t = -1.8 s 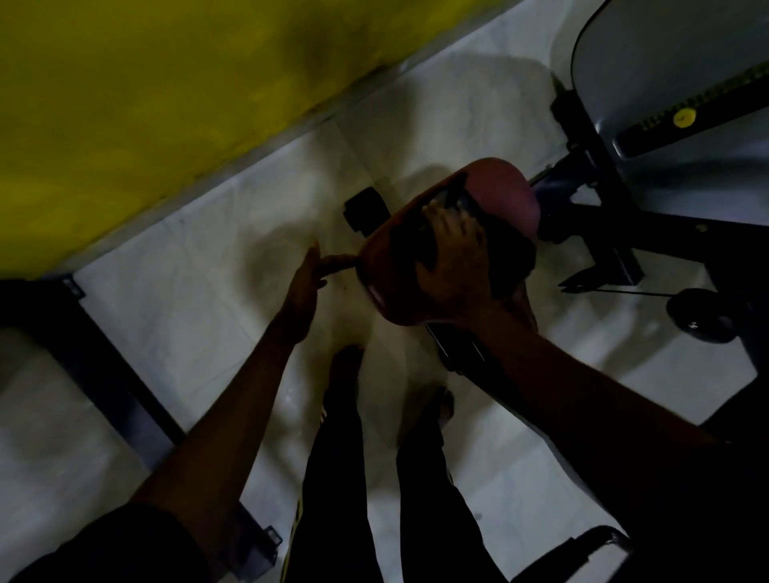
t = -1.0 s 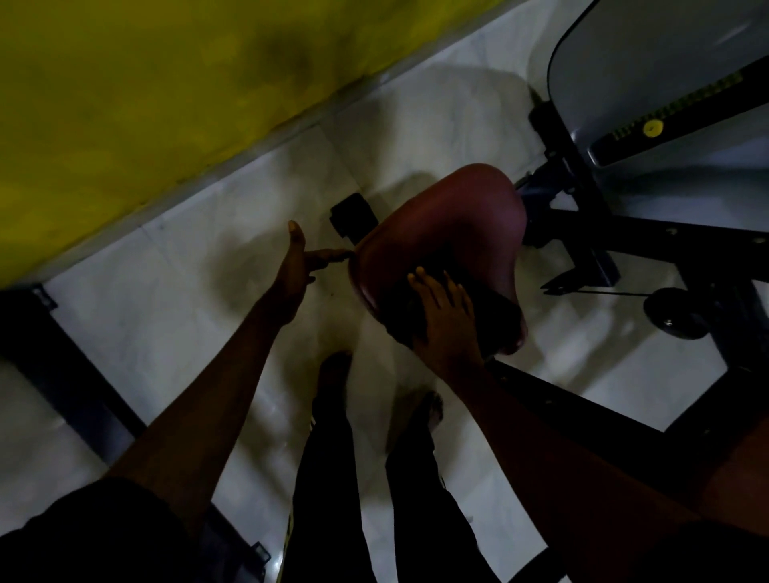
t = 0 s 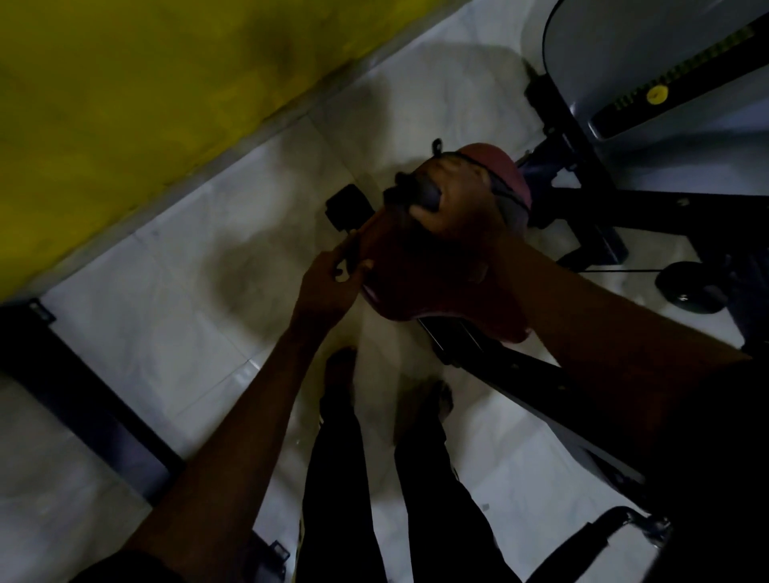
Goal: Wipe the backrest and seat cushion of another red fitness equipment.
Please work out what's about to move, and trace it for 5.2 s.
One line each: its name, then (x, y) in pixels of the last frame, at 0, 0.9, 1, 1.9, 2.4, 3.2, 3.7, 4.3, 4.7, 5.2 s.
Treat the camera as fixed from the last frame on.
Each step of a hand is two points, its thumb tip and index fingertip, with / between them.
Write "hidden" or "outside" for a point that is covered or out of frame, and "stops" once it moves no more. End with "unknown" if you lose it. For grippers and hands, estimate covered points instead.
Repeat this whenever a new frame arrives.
dark gray cleaning cloth: (454, 204) (508, 217) (502, 212) (507, 282) (449, 322) (409, 310) (496, 319) (497, 277) (502, 281) (689, 257)
left hand: (371, 265)/(352, 232) (413, 249)/(374, 206) (410, 251)/(373, 208) (391, 248)/(370, 214) (359, 238)/(363, 227) (359, 212)/(356, 239) (374, 230)/(366, 232) (376, 257)/(359, 227) (390, 257)/(363, 222) (500, 302)/(448, 224)
right hand: (412, 205)/(419, 185) (502, 197)/(524, 191) (504, 187)/(522, 186) (483, 267)/(522, 262) (446, 311)/(483, 300) (397, 354)/(373, 308) (460, 341)/(445, 284) (502, 255)/(520, 257) (512, 247)/(527, 255) (721, 171)/(710, 155)

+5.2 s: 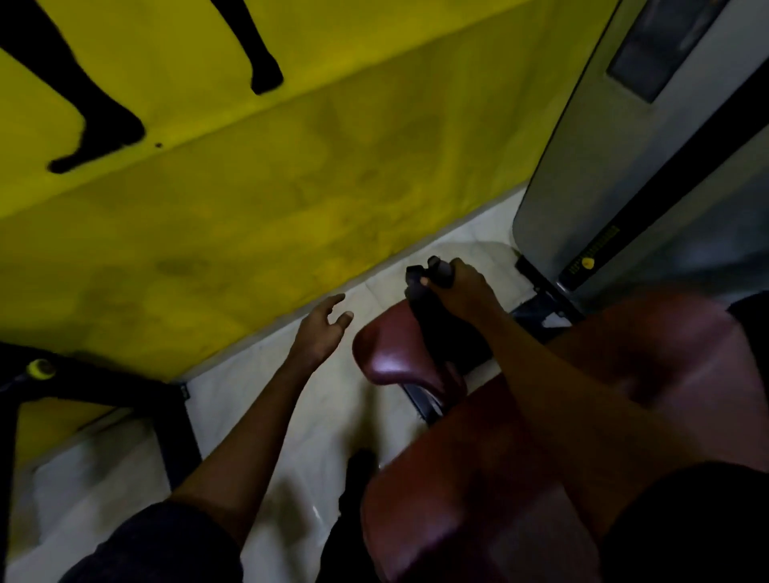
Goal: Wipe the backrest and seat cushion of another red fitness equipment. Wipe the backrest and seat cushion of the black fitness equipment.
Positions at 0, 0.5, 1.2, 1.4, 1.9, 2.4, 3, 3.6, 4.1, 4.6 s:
dark gray cleaning cloth: (445, 313) (438, 285) (473, 495) outside hidden hidden hidden hidden hidden hidden
left hand: (351, 311)/(344, 294) (280, 307)/(260, 271) outside unknown
right hand: (424, 280)/(448, 279) (400, 239)/(433, 232) (333, 523)/(402, 390) unknown

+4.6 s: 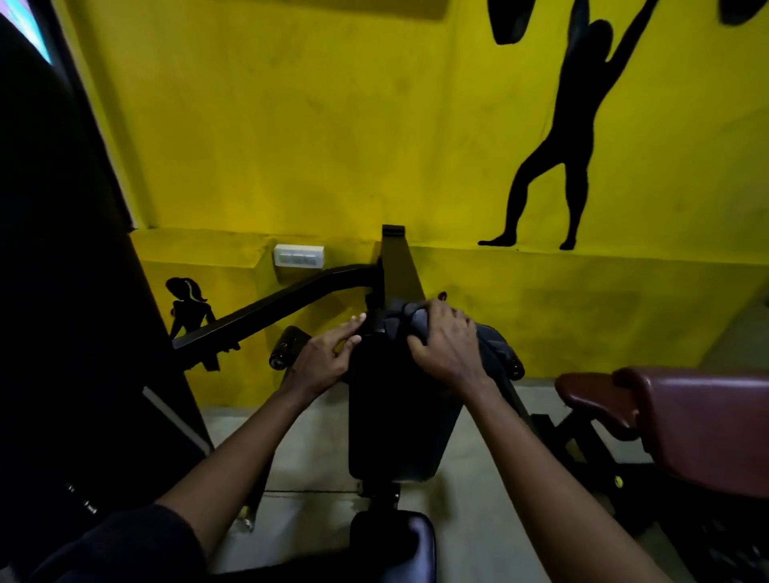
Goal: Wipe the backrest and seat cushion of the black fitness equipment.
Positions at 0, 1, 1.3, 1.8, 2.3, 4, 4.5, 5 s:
dark gray cleaning cloth: (451, 334) (438, 341) (422, 342) (379, 367) (378, 345) (374, 437) (374, 449) (375, 462)
left hand: (359, 339)/(365, 312) (339, 353)/(356, 325) (336, 316)/(355, 318) (354, 265)/(360, 316) (339, 270)/(360, 320) (347, 356)/(358, 350) (349, 361)/(361, 353) (351, 363)/(359, 359)
right hand: (410, 335)/(426, 313) (424, 344)/(435, 318) (398, 357)/(414, 322) (346, 366)/(352, 334) (383, 345)/(392, 323) (337, 439)/(347, 426) unknown

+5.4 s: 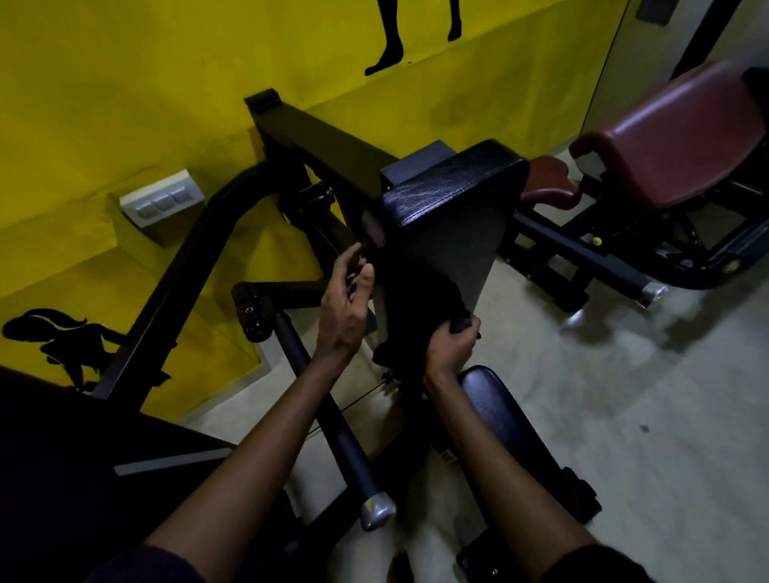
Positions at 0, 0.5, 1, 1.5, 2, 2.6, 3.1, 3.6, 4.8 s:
dark gray cleaning cloth: (433, 322) (459, 284) (439, 281) (462, 235) (501, 243) (495, 271) (485, 289) (476, 315) hidden
left hand: (372, 268)/(364, 248) (399, 252)/(377, 196) (392, 242)/(383, 195) (407, 204)/(406, 184) (470, 214)/(470, 167) (470, 208)/(466, 165) (473, 263)/(498, 227) (452, 290)/(485, 253) unknown
right hand: (449, 321)/(455, 315) (468, 264)/(477, 260) (431, 291)/(469, 244) (461, 226)/(495, 187) (521, 215)/(512, 213) (494, 270)/(488, 273) (475, 291)/(480, 288) (470, 314)/(465, 319) unknown

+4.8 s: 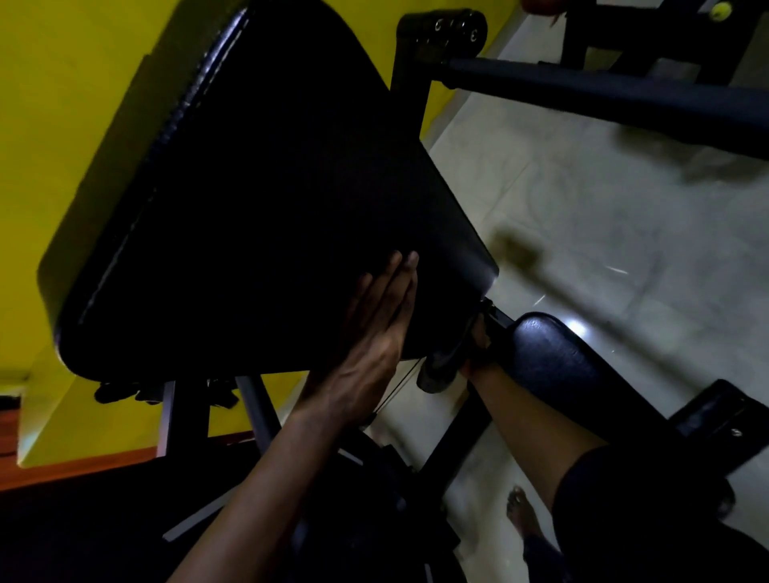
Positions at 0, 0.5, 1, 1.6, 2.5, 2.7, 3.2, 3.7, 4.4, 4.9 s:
dark gray cleaning cloth: hidden hidden (473, 348) (516, 310) (461, 280) (451, 289) (447, 311) (456, 297) (495, 258) (543, 357)

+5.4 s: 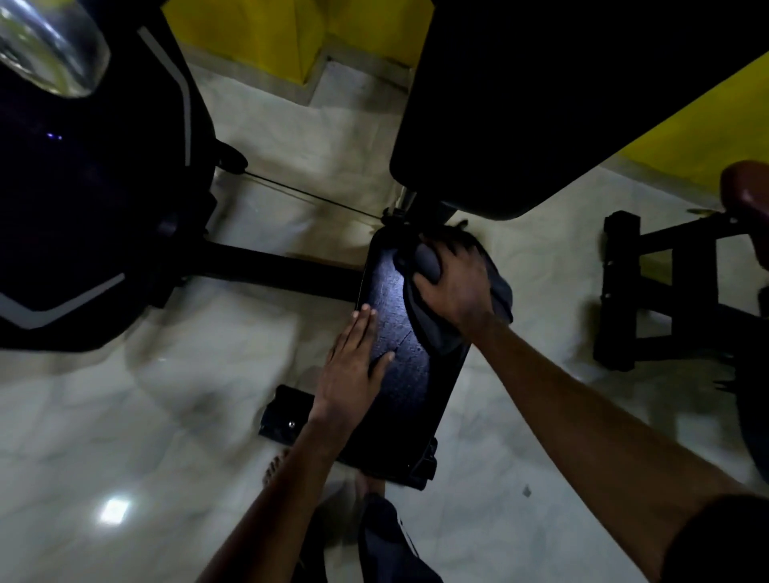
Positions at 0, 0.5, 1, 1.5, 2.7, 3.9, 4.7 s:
dark gray cleaning cloth: (451, 288) (442, 299) (414, 273) (424, 276) (458, 324) (439, 337) (406, 360)
left hand: (390, 350)/(371, 312) (375, 367)/(359, 326) (368, 379)/(353, 338) (386, 354)/(361, 311) (383, 356)/(358, 310) (352, 424)/(338, 383) (268, 373)/(325, 383)
right hand: (418, 274)/(425, 241) (401, 288)/(402, 254) (368, 273)/(363, 242) (382, 272)/(377, 236) (454, 302)/(482, 273) (400, 330)/(411, 286) (360, 378)/(349, 341)

